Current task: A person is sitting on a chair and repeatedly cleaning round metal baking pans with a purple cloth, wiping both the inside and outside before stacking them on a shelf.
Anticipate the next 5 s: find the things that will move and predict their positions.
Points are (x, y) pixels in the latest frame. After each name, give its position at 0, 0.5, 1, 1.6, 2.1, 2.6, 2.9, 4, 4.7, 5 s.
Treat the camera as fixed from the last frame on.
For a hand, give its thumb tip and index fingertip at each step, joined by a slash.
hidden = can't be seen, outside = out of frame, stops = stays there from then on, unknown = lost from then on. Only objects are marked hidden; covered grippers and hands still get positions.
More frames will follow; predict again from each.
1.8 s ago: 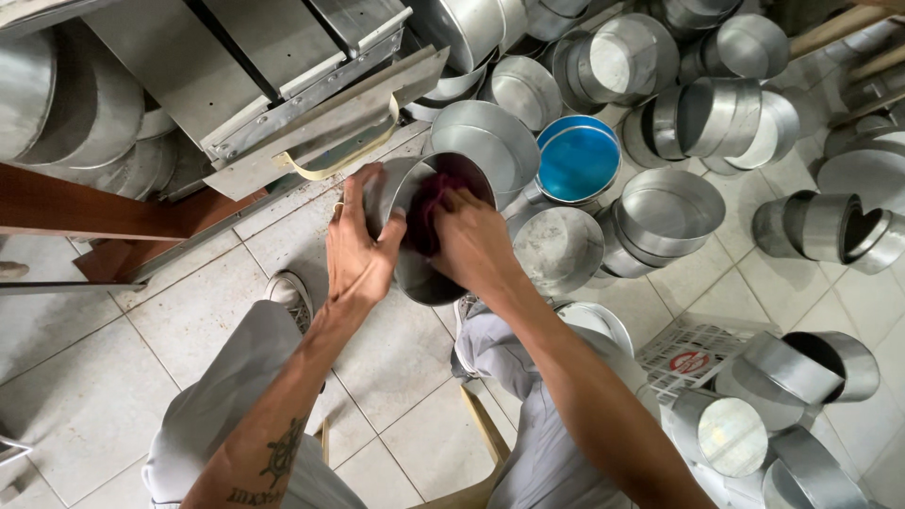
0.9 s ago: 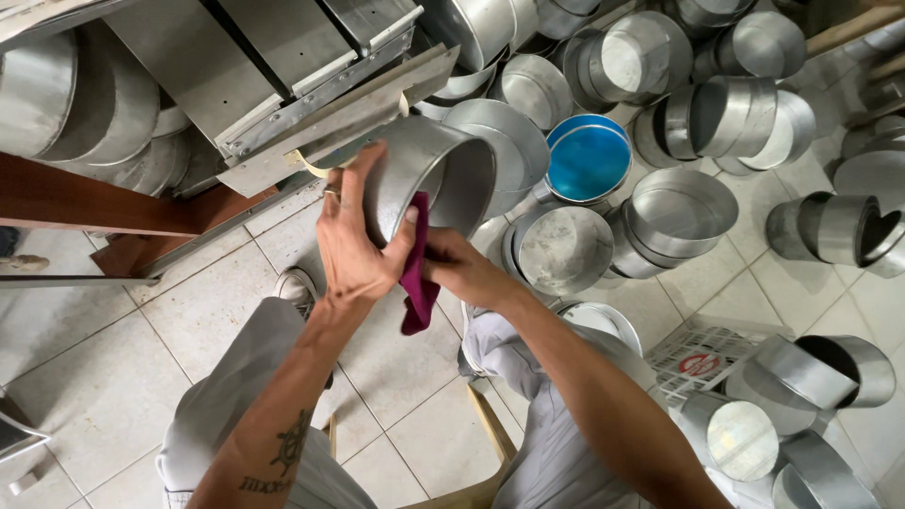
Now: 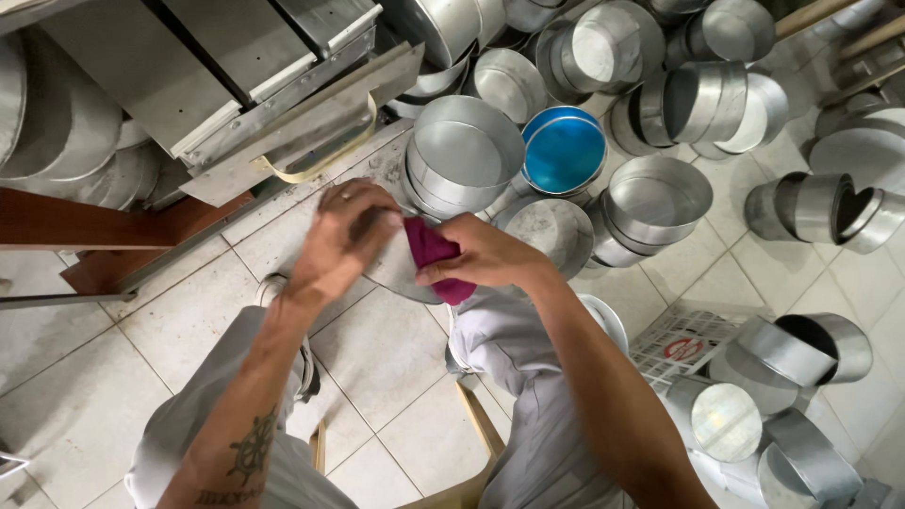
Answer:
round metal baking pan: (396, 254) (405, 276) (382, 220) (402, 208) (392, 202) (368, 210) (364, 208) (383, 216) (391, 241) (419, 225)
purple cloth: (437, 260) (442, 219) (430, 196) (431, 158) (441, 163) (474, 177) (449, 185) (470, 182) (391, 200) (449, 170)
left hand: (401, 218)/(400, 213) (403, 267)/(406, 271) (369, 189)/(378, 182) (387, 234)/(398, 222) (360, 199)/(373, 181) (345, 177)/(361, 179) (349, 183)/(353, 188) (365, 194)/(366, 190) (374, 201)/(386, 234) (374, 216)/(379, 257)
right hand: (412, 277)/(448, 273) (417, 222)/(436, 230) (425, 242)/(421, 241) (452, 155)/(434, 135) (473, 159)/(469, 151) (530, 126)/(469, 139) (466, 161)/(470, 153) (491, 182)/(499, 195) (414, 227)/(391, 177) (482, 152)/(452, 143)

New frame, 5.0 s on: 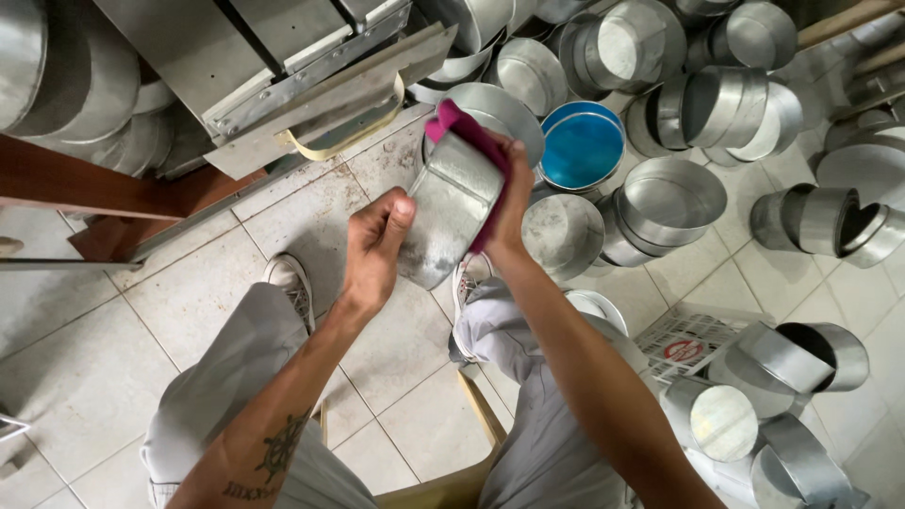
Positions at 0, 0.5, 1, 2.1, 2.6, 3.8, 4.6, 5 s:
round metal baking pan: (447, 209) (422, 226) (451, 205) (418, 222) (430, 196) (407, 158) (410, 239) (422, 239)
purple cloth: (478, 156) (449, 190) (495, 188) (453, 191) (474, 227) (450, 250) (430, 196) (509, 222)
left hand: (405, 197)/(406, 239) (406, 200)/(433, 173) (418, 202)/(419, 229) (389, 199)/(412, 208) (387, 203)/(403, 223) (416, 196)/(408, 211) (417, 207)/(416, 237) (349, 174)/(362, 230)
right hand: (514, 140)/(482, 129) (488, 188)/(442, 163) (508, 139)/(478, 141) (488, 186)/(444, 162) (477, 157)/(436, 167) (440, 177)/(417, 176) (429, 199)/(404, 164) (486, 156)/(485, 174)

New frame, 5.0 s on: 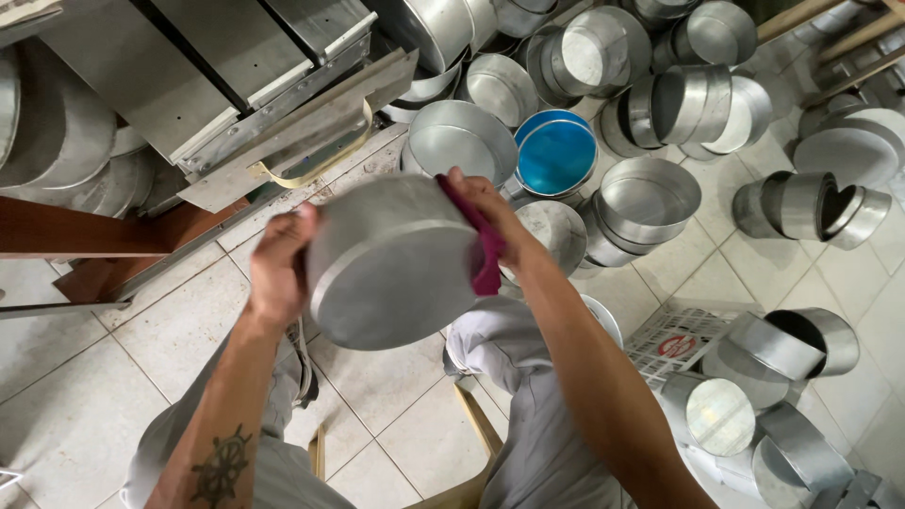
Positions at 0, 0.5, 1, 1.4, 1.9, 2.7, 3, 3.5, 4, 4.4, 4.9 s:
round metal baking pan: (394, 262) (401, 201) (377, 212) (372, 215) (365, 226) (360, 216) (378, 221) (401, 254) (401, 211) (380, 189) (391, 199)
purple cloth: (481, 238) (414, 263) (408, 254) (467, 211) (432, 210) (433, 191) (437, 208) (407, 205) (393, 286) (387, 271) (373, 311)
left hand: (315, 206)/(333, 259) (361, 192)/(333, 166) (341, 195)/(329, 162) (340, 189)/(320, 158) (352, 201)/(326, 167) (340, 185)/(309, 159) (356, 189)/(328, 159) (387, 214)/(373, 185) (386, 226)/(358, 168) (363, 216)/(320, 146) (388, 234)/(343, 163)
right hand: (450, 177)/(454, 193) (357, 286)/(377, 274) (438, 214)/(432, 214) (460, 185)/(428, 185) (461, 166)/(437, 175) (464, 191)/(463, 164) (447, 208)/(452, 194) (407, 250)/(385, 228) (390, 270)/(377, 261) (395, 260)/(384, 283) (367, 285)/(369, 285)

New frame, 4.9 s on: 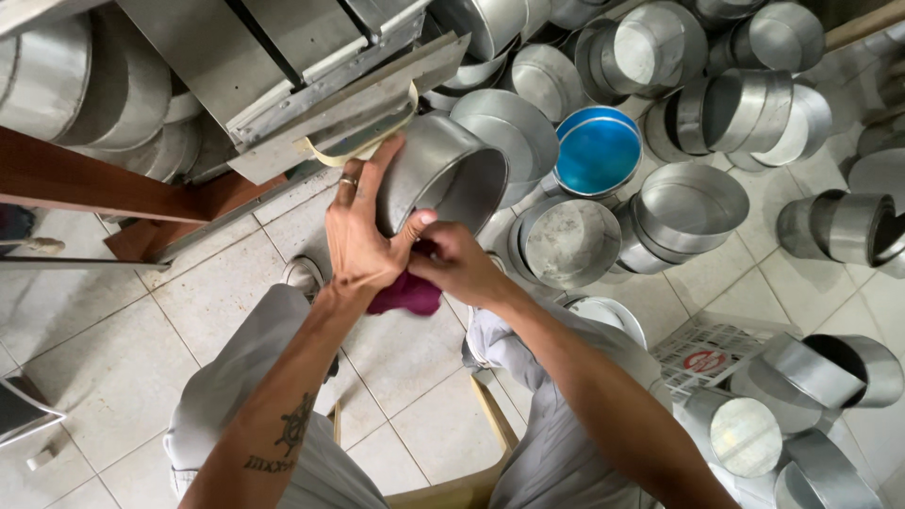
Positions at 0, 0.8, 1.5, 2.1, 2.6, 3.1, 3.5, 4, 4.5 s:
round metal baking pan: (440, 181) (395, 189) (406, 189) (405, 183) (399, 181) (407, 187) (418, 183) (401, 182) (429, 172)
purple cloth: (407, 291) (395, 251) (392, 258) (414, 239) (405, 238) (393, 266) (388, 260) (401, 238) (394, 239)
left hand: (434, 215)/(395, 140) (365, 150)/(347, 128) (371, 177)/(362, 133) (394, 194)/(378, 139) (362, 164)/(349, 117) (374, 179)/(361, 122) (380, 174)/(362, 120) (393, 198)/(363, 132) (394, 190)/(349, 109)
right hand: (403, 266)/(405, 266) (417, 269)/(403, 263) (394, 283)/(397, 274) (437, 266)/(421, 249) (420, 261)/(412, 256) (405, 284)/(394, 270) (395, 272)/(384, 254) (416, 273)/(407, 256) (395, 248)/(393, 250)

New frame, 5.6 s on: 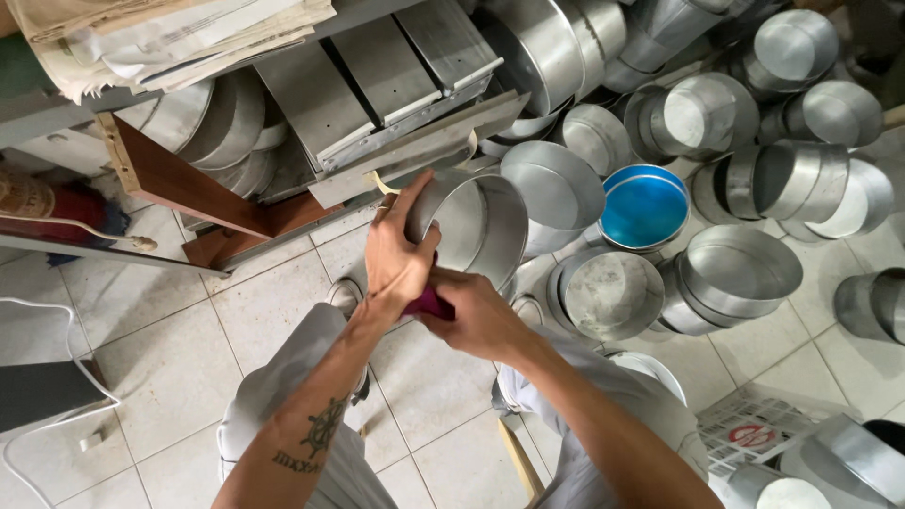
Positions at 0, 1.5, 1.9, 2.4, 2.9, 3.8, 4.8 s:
round metal baking pan: (468, 230) (459, 266) (441, 233) (439, 233) (429, 228) (436, 246) (478, 239)
purple cloth: (430, 296) (554, 204) (537, 226) (504, 243) (510, 244) (458, 217) (523, 240)
left hand: (436, 233)/(433, 172) (462, 251)/(447, 256) (440, 224)/(429, 230) (436, 220)/(432, 226) (420, 211)/(417, 217) (435, 221)/(452, 203) (449, 233)/(462, 228)
right hand: (422, 317)/(418, 307) (591, 190)/(572, 173) (615, 194)/(547, 180) (514, 213)/(498, 216) (510, 213)/(511, 204) (469, 271)/(441, 226) (522, 256)/(521, 192)

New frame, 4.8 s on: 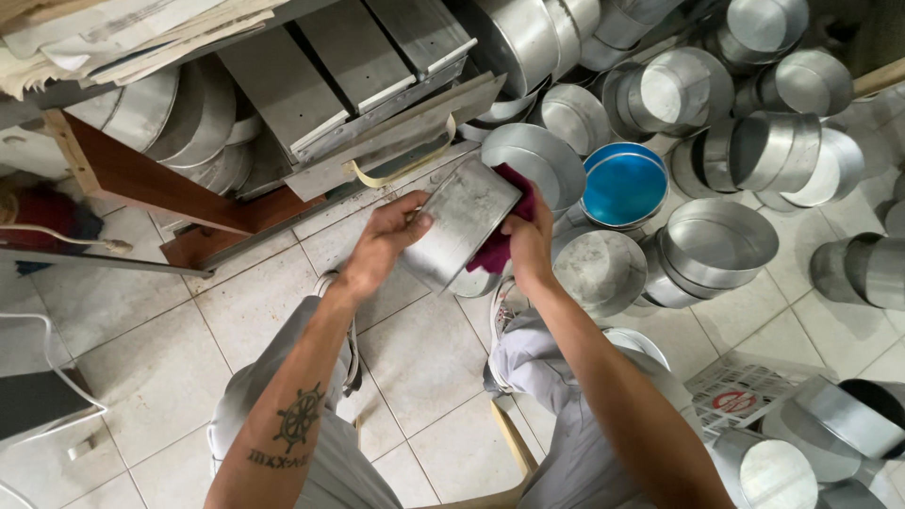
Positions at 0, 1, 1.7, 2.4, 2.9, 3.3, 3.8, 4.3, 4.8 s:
round metal baking pan: (460, 223) (434, 242) (425, 233) (415, 218) (418, 236) (417, 220) (425, 218) (418, 222) (433, 234)
purple cloth: (505, 222) (460, 207) (440, 223) (508, 216) (511, 215) (483, 194) (457, 198) (459, 198) (465, 211)
left hand: (430, 218)/(443, 213) (413, 182)/(434, 191) (411, 181)/(431, 192) (399, 195)/(412, 193) (415, 215)/(441, 183) (472, 250)/(467, 233) (452, 226)/(446, 230) (421, 194)/(432, 213) (458, 213)/(456, 225)
right hand: (505, 239)/(501, 174) (467, 236)/(446, 196) (442, 272)/(419, 224) (545, 219)/(542, 189) (544, 199)/(536, 180) (476, 253)/(481, 194) (460, 240)/(467, 186) (477, 216)/(478, 203) (459, 241)/(455, 203)

